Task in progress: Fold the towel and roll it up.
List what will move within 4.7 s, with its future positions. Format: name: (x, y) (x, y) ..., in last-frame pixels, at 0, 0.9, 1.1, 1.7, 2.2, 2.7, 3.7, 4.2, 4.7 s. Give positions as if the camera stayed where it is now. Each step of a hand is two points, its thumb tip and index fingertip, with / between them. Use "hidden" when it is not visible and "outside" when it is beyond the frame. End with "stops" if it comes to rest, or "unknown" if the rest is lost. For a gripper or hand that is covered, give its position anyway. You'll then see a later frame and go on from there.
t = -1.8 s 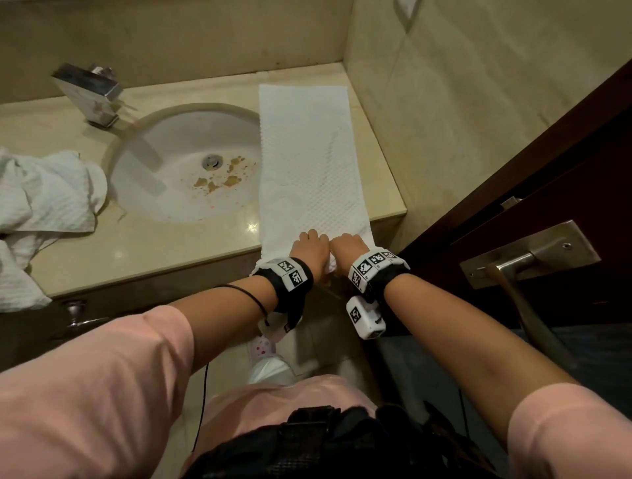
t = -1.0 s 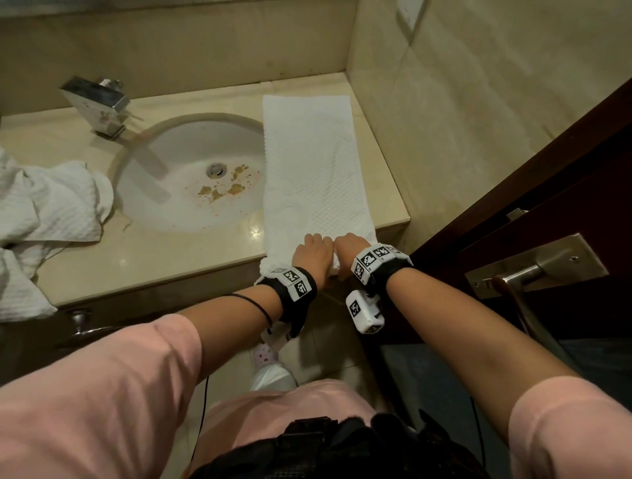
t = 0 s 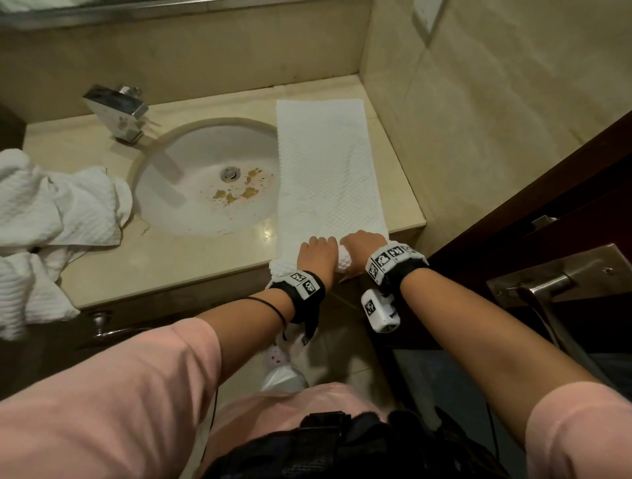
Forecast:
left hand: (330, 264)/(330, 248) (338, 261)/(328, 246) (333, 264)/(326, 251) (332, 260)/(322, 249) (331, 250)/(326, 238) (332, 267)/(327, 246) (333, 258)/(326, 237) (333, 261)/(327, 250) (327, 257)/(328, 240)
right hand: (341, 279)/(348, 254) (346, 268)/(348, 242) (353, 254)/(347, 246) (339, 261)/(339, 232) (329, 254)/(337, 243) (347, 264)/(347, 252) (343, 259)/(344, 245) (347, 252)/(346, 233) (351, 267)/(343, 248)

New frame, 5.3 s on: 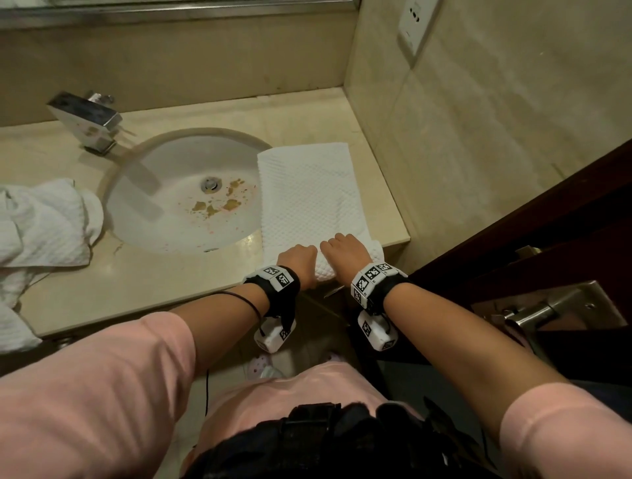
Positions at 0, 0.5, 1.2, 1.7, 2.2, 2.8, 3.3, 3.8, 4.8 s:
left hand: (313, 277)/(309, 261) (321, 291)/(308, 260) (311, 299)/(308, 262) (315, 285)/(307, 268) (313, 283)/(304, 259) (309, 275)/(304, 251) (309, 274)/(304, 241) (304, 267)/(305, 240) (310, 258)/(308, 231)
right hand: (341, 259)/(330, 252) (337, 274)/(330, 257) (333, 297)/(329, 263) (330, 290)/(330, 250) (332, 261)/(327, 248) (334, 275)/(331, 247) (331, 250)/(324, 235) (334, 257)/(325, 238) (335, 244)/(321, 228)

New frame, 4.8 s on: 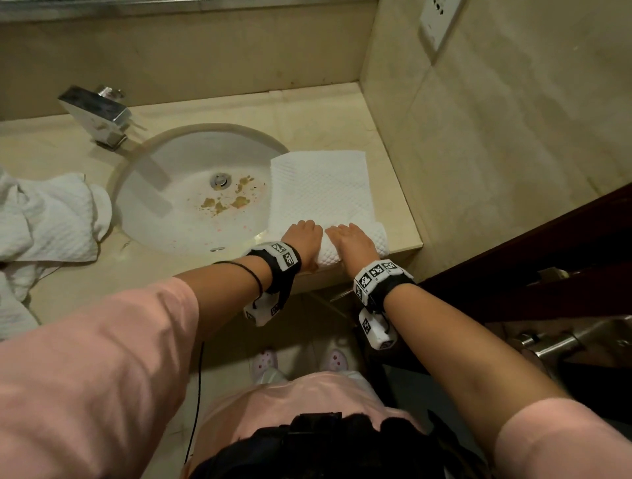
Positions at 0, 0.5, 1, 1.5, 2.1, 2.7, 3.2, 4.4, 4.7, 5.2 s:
white textured towel: (322, 207) (321, 206) (324, 203) (327, 205) (324, 203) (323, 194) (328, 193) (329, 187) (331, 188) (331, 182)
left hand: (316, 262)/(315, 234) (311, 259)/(317, 227) (308, 243)/(314, 223) (312, 246)/(317, 224) (316, 244)/(317, 222) (320, 230)/(324, 197) (325, 232)/(324, 200) (320, 226)/(313, 208) (327, 210)/(320, 189) (327, 204)/(324, 177)
right hand: (343, 248)/(329, 232) (342, 240)/(324, 223) (340, 246)/(333, 233) (340, 253)/(335, 236) (336, 264)/(340, 220) (335, 239)/(338, 208) (329, 236)/(335, 197) (330, 221)/(336, 195) (332, 217)/(338, 181) (348, 202)/(341, 172)

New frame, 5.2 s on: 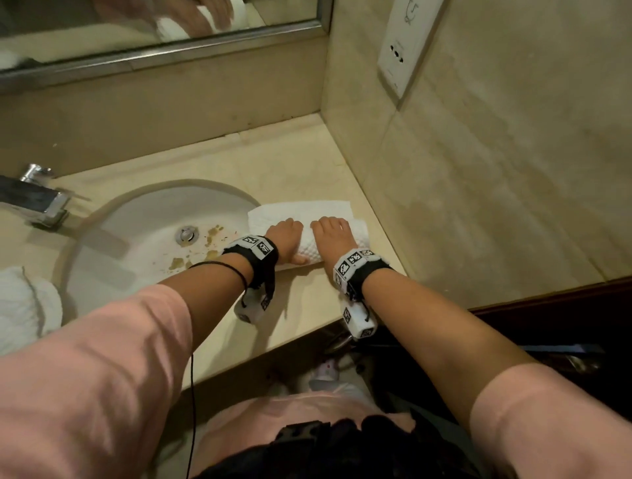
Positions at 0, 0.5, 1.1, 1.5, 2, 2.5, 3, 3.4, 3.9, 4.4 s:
white textured towel: (307, 234) (298, 228) (302, 223) (304, 215) (301, 213) (299, 207) (297, 209) (297, 207) (295, 210) (196, 233)
left hand: (307, 259)/(299, 228) (300, 240)/(300, 210) (309, 246)/(296, 212) (305, 231)/(297, 212) (309, 233)/(304, 189) (295, 230)/(296, 187) (271, 198)/(253, 208) (264, 188)/(268, 203) (255, 197)/(263, 207) (143, 230)/(125, 235)
right hand: (329, 254)/(317, 222) (321, 234)/(318, 220) (320, 223)/(310, 202) (322, 218)/(315, 198) (319, 203)/(315, 193) (323, 195)/(340, 179) (317, 202)/(333, 211) (316, 200)/(334, 209) (317, 207)/(329, 213) (244, 221)/(241, 220)

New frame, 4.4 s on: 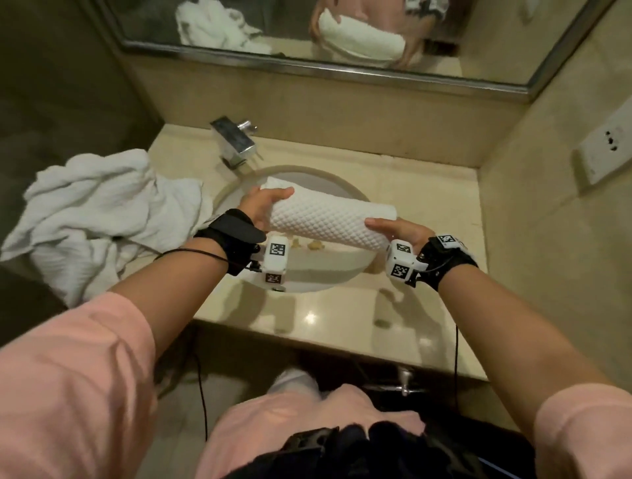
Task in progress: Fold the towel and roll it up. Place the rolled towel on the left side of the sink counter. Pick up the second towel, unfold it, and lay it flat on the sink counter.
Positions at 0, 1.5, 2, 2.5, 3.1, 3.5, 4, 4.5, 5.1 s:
white textured towel: (328, 215) (164, 109) (181, 131) (171, 125) (167, 133) stops
white textured towel: (118, 209) (118, 209) (118, 209) (118, 209) (118, 209) (91, 198) (2, 227) outside (57, 460)
left hand: (295, 194)/(277, 193) (129, 85)/(134, 101) (152, 106)/(149, 120) (145, 130)/(148, 118) (116, 140)/(122, 148) (60, 161)/(83, 162) outside outside (3, 327)/(42, 337)
right hand: (370, 225)/(365, 224) (180, 121)/(214, 119) unknown

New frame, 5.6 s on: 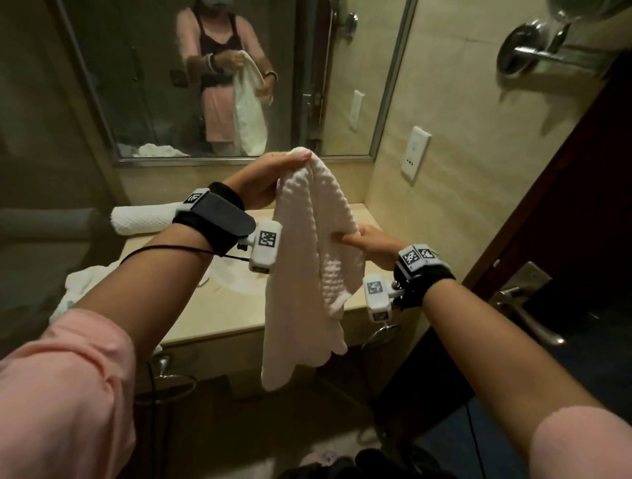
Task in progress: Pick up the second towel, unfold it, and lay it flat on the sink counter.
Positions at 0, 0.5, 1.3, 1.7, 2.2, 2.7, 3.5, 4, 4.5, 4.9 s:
white textured towel: (308, 267) (313, 291) (343, 270) (324, 250) (316, 279) (320, 300) (315, 318) (307, 311) (306, 288) (312, 307)
left hand: (313, 161)/(321, 174) (321, 232)/(336, 219) (336, 161)/(363, 166) (296, 134)/(321, 140) (264, 188)/(266, 193) (264, 221)/(265, 230) (248, 212)/(252, 214) (248, 190)/(266, 198) (293, 168)/(308, 166) (299, 170)/(308, 158)
right hand: (332, 239)/(328, 238) (331, 198)/(323, 203) (381, 225)/(364, 231) (347, 265)/(339, 267) (403, 217)/(396, 231) (401, 214)/(409, 212) (390, 308)/(405, 298) (390, 316)/(394, 313) (374, 312)/(375, 315) (352, 332)/(344, 332)

